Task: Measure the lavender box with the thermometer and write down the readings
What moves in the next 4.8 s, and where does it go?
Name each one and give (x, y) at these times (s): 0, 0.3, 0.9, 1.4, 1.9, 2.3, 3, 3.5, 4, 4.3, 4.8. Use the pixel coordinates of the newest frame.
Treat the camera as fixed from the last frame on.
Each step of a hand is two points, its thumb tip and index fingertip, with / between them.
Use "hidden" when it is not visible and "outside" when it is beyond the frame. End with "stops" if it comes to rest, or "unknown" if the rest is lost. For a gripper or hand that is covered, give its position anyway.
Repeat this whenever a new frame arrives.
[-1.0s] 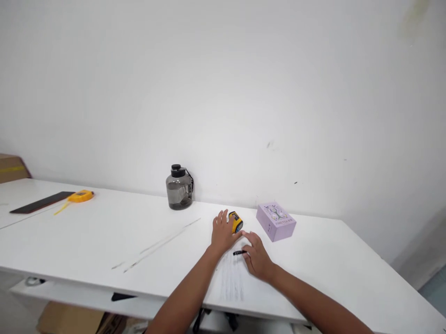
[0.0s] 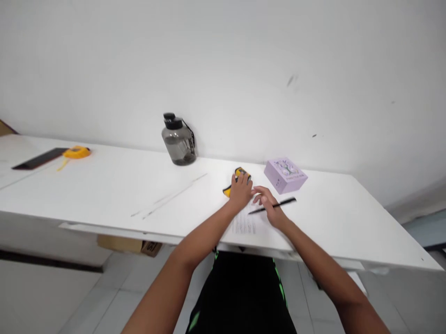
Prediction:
black pen: (272, 206) (270, 206) (272, 199) (272, 196) (273, 196) (272, 196) (273, 196) (274, 196) (274, 195) (277, 199) (261, 197)
left hand: (253, 190)/(254, 183) (254, 191)/(253, 183) (254, 190)/(253, 179) (253, 191)/(253, 179) (254, 191)/(253, 179) (254, 191)/(253, 180) (254, 191)/(253, 180) (254, 191)/(253, 180) (254, 191)/(253, 180) (254, 190)/(253, 180) (247, 185)/(245, 176)
right hand: (263, 197)/(254, 195) (255, 197)/(258, 210) (258, 191)/(260, 201) (258, 191)/(260, 201) (260, 191)/(261, 200) (259, 191)/(260, 200) (261, 190)/(261, 200) (262, 190)/(262, 200) (262, 189)/(263, 199) (261, 188)/(259, 194) (269, 193)/(264, 184)

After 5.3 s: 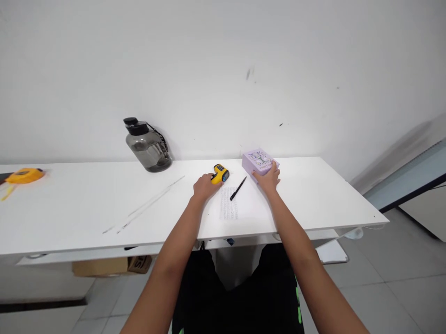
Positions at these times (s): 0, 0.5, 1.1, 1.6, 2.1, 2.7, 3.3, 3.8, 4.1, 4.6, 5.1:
lavender box: (259, 163) (272, 155) (256, 159) (254, 160) stops
left hand: (223, 182)/(215, 175) (228, 172)/(232, 173) (234, 178)/(233, 172) stops
right hand: (254, 171)/(274, 161) (279, 162)/(276, 164) (267, 165)/(257, 164) (264, 166)/(255, 165) stops

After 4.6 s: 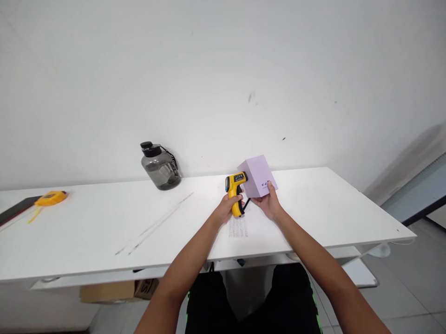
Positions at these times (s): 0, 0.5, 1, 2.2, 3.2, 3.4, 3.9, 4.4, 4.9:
lavender box: (257, 176) (257, 175) (258, 176) (259, 175) (280, 174) (279, 175) (276, 179) stops
left hand: (244, 196)/(243, 191) (243, 196)/(242, 189) (243, 196)/(242, 189) (242, 196)/(238, 195) (226, 196)/(220, 194) (229, 196)/(220, 194) (230, 196)/(222, 193) stops
right hand: (268, 180)/(259, 181) (268, 180)/(260, 180) (268, 180)/(259, 181) (270, 179)/(262, 179) (275, 182)/(295, 175) (274, 183)/(293, 175) (270, 186)/(288, 177) (260, 195)/(253, 188) (253, 199)/(249, 201)

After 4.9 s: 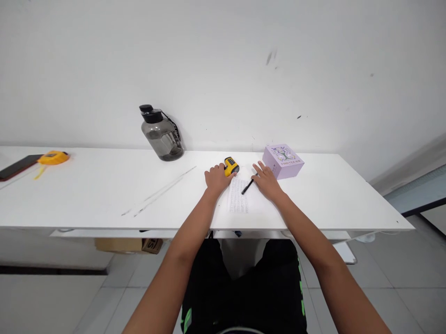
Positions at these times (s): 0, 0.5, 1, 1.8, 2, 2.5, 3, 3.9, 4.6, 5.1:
black pen: (249, 185) (249, 173) (265, 182) stops

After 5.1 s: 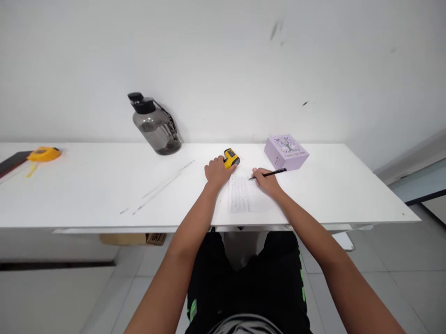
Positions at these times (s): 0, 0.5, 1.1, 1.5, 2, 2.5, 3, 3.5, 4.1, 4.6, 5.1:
lavender box: (286, 152) (286, 152) (286, 152) (286, 149) (285, 148) (277, 140) (272, 141) (267, 142) (266, 144) stops
black pen: (268, 173) (253, 180) (247, 177) stops
left hand: (235, 164)/(225, 160) (235, 164)/(225, 162) (235, 164)/(224, 162) (235, 165)/(224, 161) (237, 162)/(227, 155) (223, 147)/(243, 154) (224, 148)/(244, 155) (226, 149)/(246, 156) (225, 149)/(244, 155) stops
right hand: (253, 169)/(253, 178) (258, 174)/(252, 167) (272, 160)/(270, 158) (275, 158)/(301, 151) (283, 154)/(302, 150) (292, 149)/(278, 148) (284, 151)/(274, 149) (280, 152)/(271, 150) (277, 153)/(267, 153) (272, 155)/(265, 154) (272, 156)/(266, 153)

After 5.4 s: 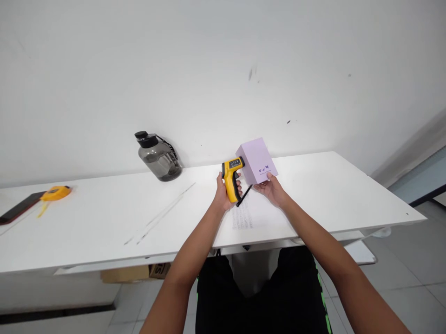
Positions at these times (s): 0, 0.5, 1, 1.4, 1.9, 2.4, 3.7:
yellow infrared thermometer: (231, 175) (231, 176) (230, 176) (227, 174) (230, 170) (226, 173) (220, 184)
lavender box: (256, 161) (256, 162) (256, 162) (255, 164) (274, 159) (278, 160) (274, 166)
left hand: (221, 171)/(238, 174) (221, 171)/(238, 175) (220, 171)/(237, 176) (219, 169)/(233, 175) (231, 175)/(229, 175) (232, 176)/(224, 177) (247, 185)/(245, 180)
right hand: (266, 171)/(261, 170) (265, 172)/(260, 170) (265, 172)/(260, 170) (266, 170)/(260, 170) (279, 165)/(281, 167) (275, 169)/(294, 162) (255, 188)/(249, 189)

